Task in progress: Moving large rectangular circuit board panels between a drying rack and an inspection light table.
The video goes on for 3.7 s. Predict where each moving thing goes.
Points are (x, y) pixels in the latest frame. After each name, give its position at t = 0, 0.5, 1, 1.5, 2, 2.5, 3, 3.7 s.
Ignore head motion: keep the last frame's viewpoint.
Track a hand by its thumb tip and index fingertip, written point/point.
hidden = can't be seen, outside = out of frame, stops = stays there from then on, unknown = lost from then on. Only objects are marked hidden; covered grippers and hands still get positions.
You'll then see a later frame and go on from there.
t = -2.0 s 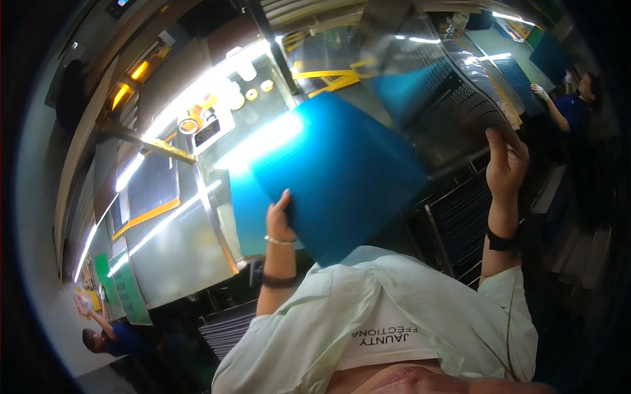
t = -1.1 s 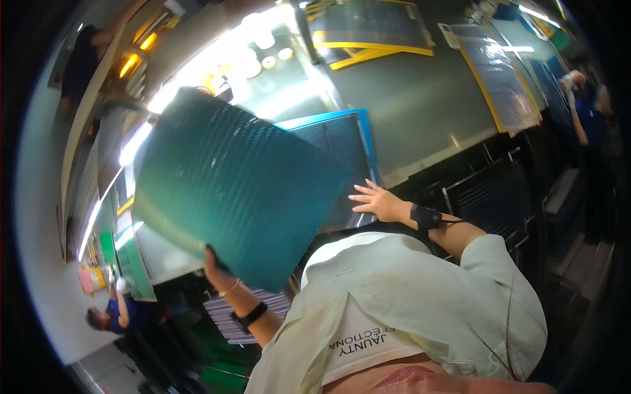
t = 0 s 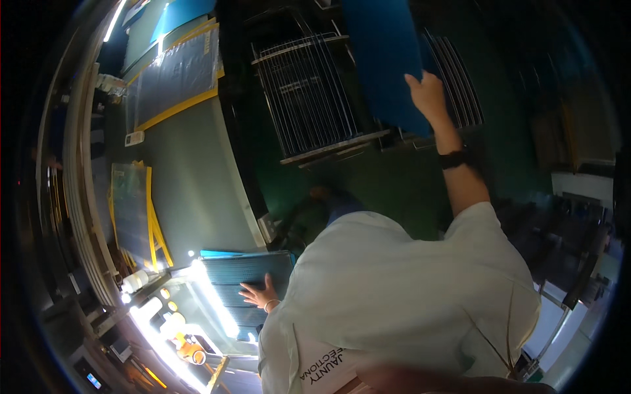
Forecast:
blue circuit board panel: (386, 54) (363, 73) (356, 67) (352, 62) hidden hidden hidden hidden
transparent film with dark striped pattern: (245, 291) (245, 291) (245, 291) (245, 291) (245, 291) (259, 318) (261, 322) (252, 321)
right hand: (407, 75)/(412, 76) (377, 88)/(385, 86) (367, 83)/(369, 86) (356, 78)/(363, 76) (279, 215)/(284, 206) (302, 244)/(298, 242) (303, 246)/(305, 245) (289, 231)/(292, 229)

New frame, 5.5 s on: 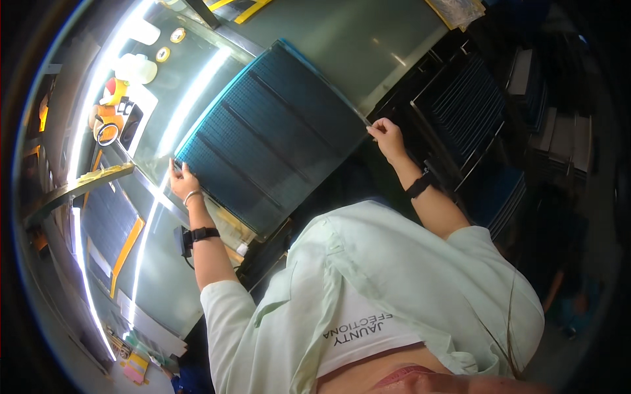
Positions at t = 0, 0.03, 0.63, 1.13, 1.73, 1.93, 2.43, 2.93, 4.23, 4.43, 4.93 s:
left hand: (184, 165)/(169, 160) (185, 165)/(170, 160) (185, 164)/(172, 159) (195, 159)/(178, 154) (193, 151)/(181, 148) (192, 155)/(178, 150) (189, 157)/(177, 154) (181, 159)/(170, 156) (188, 156)/(180, 149) (192, 148)/(181, 144) unknown
right hand: (369, 127)/(373, 129) (368, 128)/(372, 130) (366, 125)/(372, 127) (374, 126)/(379, 128) (375, 127)/(381, 129) (373, 128)/(377, 130) (371, 117)/(375, 118) (366, 112)/(371, 111) (372, 116)/(378, 118) (375, 116)/(381, 115) (285, 50)/(272, 39)

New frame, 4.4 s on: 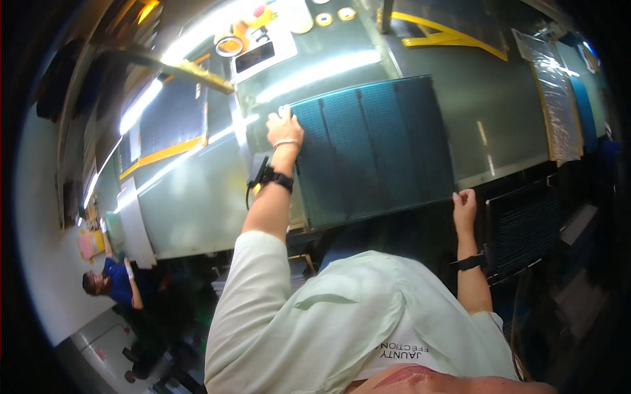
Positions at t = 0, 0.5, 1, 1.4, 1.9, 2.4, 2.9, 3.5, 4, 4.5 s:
transparent film with dark striped pattern: (375, 152) (369, 149) (369, 149) (369, 149) (378, 168) (380, 168) (433, 39) hidden hidden hidden
blue circuit board panel: (375, 152) (375, 152) (375, 152) (375, 152) (378, 167) (380, 168) (433, 39) hidden hidden hidden
right hand: (455, 194)/(460, 195) (420, 94)/(416, 78) (446, 138)/(440, 118) (458, 205)/(454, 183) (458, 193)/(460, 197) (458, 190)/(452, 190) (516, 163)/(512, 136) unknown

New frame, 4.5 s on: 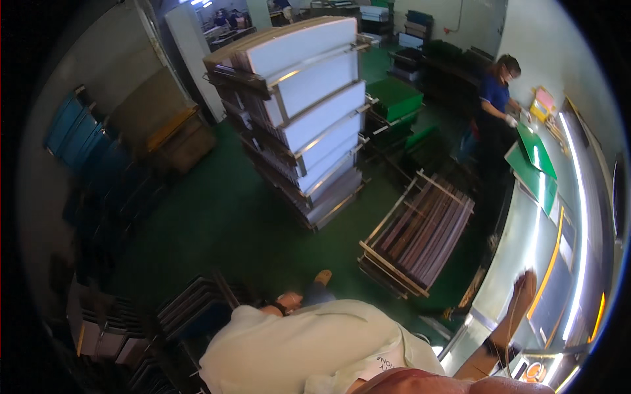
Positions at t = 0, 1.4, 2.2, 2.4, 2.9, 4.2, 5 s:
white circuit board panel: (311, 64) (296, 58) (297, 21) outside (429, 77) (479, 374) (465, 332)
left hand: (296, 303)/(293, 304) (263, 270)/(269, 275) (259, 258)/(263, 260) (267, 219)/(272, 224) (349, 93)/(385, 116) (446, 357)/(442, 357) (459, 313)/(447, 321)
right hand: (529, 274)/(526, 273) (312, 26)/(319, 28) outside outside (490, 15)/(496, 29) outside (466, 364)/(469, 362)

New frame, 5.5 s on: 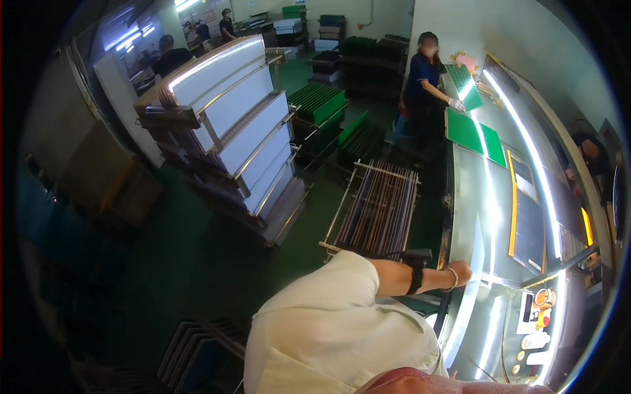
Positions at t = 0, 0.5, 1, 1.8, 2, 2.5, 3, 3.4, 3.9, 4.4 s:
white circuit board panel: (467, 295) (485, 303) (506, 303) (461, 333) (458, 340) (457, 332) stops
white circuit board panel: hidden hidden hidden (563, 204) (563, 204) (563, 204) (545, 211) (483, 221) (460, 211) (482, 211)
transparent film with fine circuit pattern: hidden hidden hidden hidden hidden hidden hidden (481, 224) (460, 211) (479, 214)
left hand: (467, 275)/(463, 278) (507, 272)/(495, 277) (481, 251)/(468, 259) (469, 255)/(464, 251) (460, 277)/(456, 273) (448, 274)/(447, 273) (444, 203)/(447, 213) (455, 219)/(457, 223) (443, 217)/(445, 222) (450, 211)/(453, 225)
right hand: (463, 367)/(468, 364) (472, 376)/(472, 375) (466, 387)/(465, 385) (454, 391)/(444, 389) outside (556, 253)/(547, 255) (535, 261)/(538, 256) (496, 286)/(497, 284) (440, 257)/(448, 239) (508, 257)/(506, 255)

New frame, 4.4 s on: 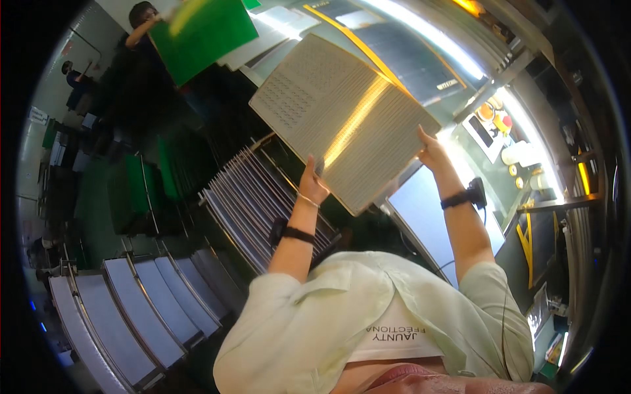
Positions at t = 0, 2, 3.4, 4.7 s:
white circuit board panel: (340, 120) (312, 131) (325, 115) (325, 115)
transparent film with fine circuit pattern: (340, 120) (369, 46) (430, 223) (435, 220)
left hand: (310, 158)/(327, 156) (300, 156)/(307, 162) (396, 156)/(393, 154) (422, 149)/(431, 141)
right hand: (418, 128)/(413, 125) (481, 111)/(473, 98) (451, 296)/(449, 299) (451, 300)/(450, 304)

